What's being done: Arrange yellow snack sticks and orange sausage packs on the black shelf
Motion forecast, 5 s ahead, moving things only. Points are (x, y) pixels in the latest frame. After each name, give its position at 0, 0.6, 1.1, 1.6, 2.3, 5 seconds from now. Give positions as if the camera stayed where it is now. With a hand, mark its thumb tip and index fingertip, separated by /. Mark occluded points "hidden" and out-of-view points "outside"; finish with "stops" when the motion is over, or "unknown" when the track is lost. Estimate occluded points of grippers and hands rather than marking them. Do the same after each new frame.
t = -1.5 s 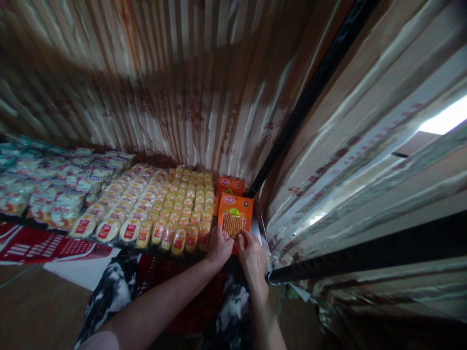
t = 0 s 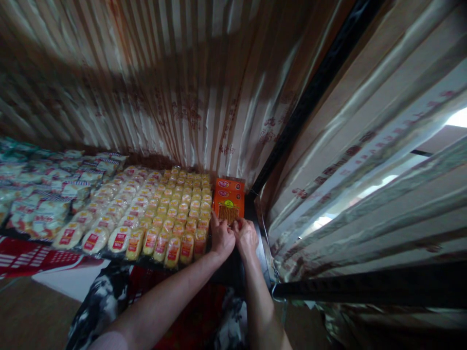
left hand: (226, 231)/(231, 224) (228, 231)/(228, 219) (226, 231)/(225, 220) (232, 241)/(234, 230) (209, 320)/(217, 307) unknown
right hand: (237, 223)/(237, 220) (239, 224)/(238, 220) (233, 224)/(235, 218) (240, 233)/(238, 226) (210, 303)/(202, 290) unknown

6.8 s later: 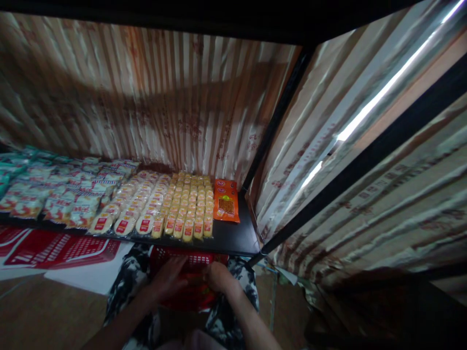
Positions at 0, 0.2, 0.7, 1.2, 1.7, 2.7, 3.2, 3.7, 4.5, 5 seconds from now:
orange snack pack: (197, 282) (196, 282) (198, 269) (202, 272) (210, 268) (214, 269) (217, 272) (226, 257) (222, 248) (212, 246)
left hand: (183, 284)/(189, 261) (194, 290)/(197, 284) (190, 265)/(194, 263) (201, 258)/(202, 256) (206, 253)/(205, 250) (211, 250)/(212, 244) (215, 247)/(214, 246) (201, 246)/(205, 244) (208, 262)/(212, 253) (204, 252)/(208, 246)
right hand: (207, 276)/(204, 280) (200, 278)/(200, 280) (210, 254)/(206, 241) (224, 248)/(224, 239) (232, 247)/(228, 239) (232, 256)/(227, 254) (240, 270)/(237, 264) (243, 268)/(243, 262) (236, 266)/(238, 265) (229, 268)/(230, 267)

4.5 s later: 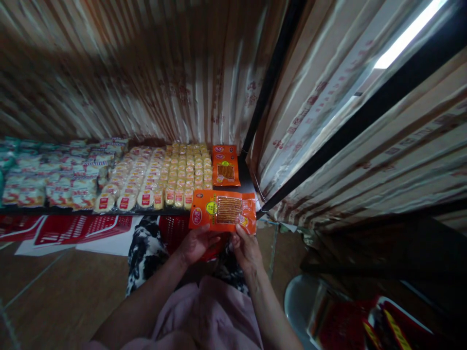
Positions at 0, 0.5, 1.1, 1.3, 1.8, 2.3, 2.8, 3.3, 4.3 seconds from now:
orange snack pack: (223, 211) (212, 210) (198, 207) (194, 207) (199, 210) (225, 211) (223, 219) (229, 220) (223, 212)
left hand: (209, 225)/(214, 217) (204, 217)/(209, 211) (191, 215)/(194, 209) (189, 213)/(191, 206) (203, 219)/(209, 216) (213, 225)/(209, 220) (213, 224)/(211, 227) (217, 222)/(214, 230) (226, 226)/(225, 230)
right hand: (237, 225)/(239, 224) (230, 228)/(231, 227) (219, 225)/(217, 213) (209, 230)/(209, 213) (223, 233)/(218, 219) (234, 230)/(230, 227) (234, 231)/(228, 230) (240, 233)/(234, 228) (218, 244)/(216, 228)

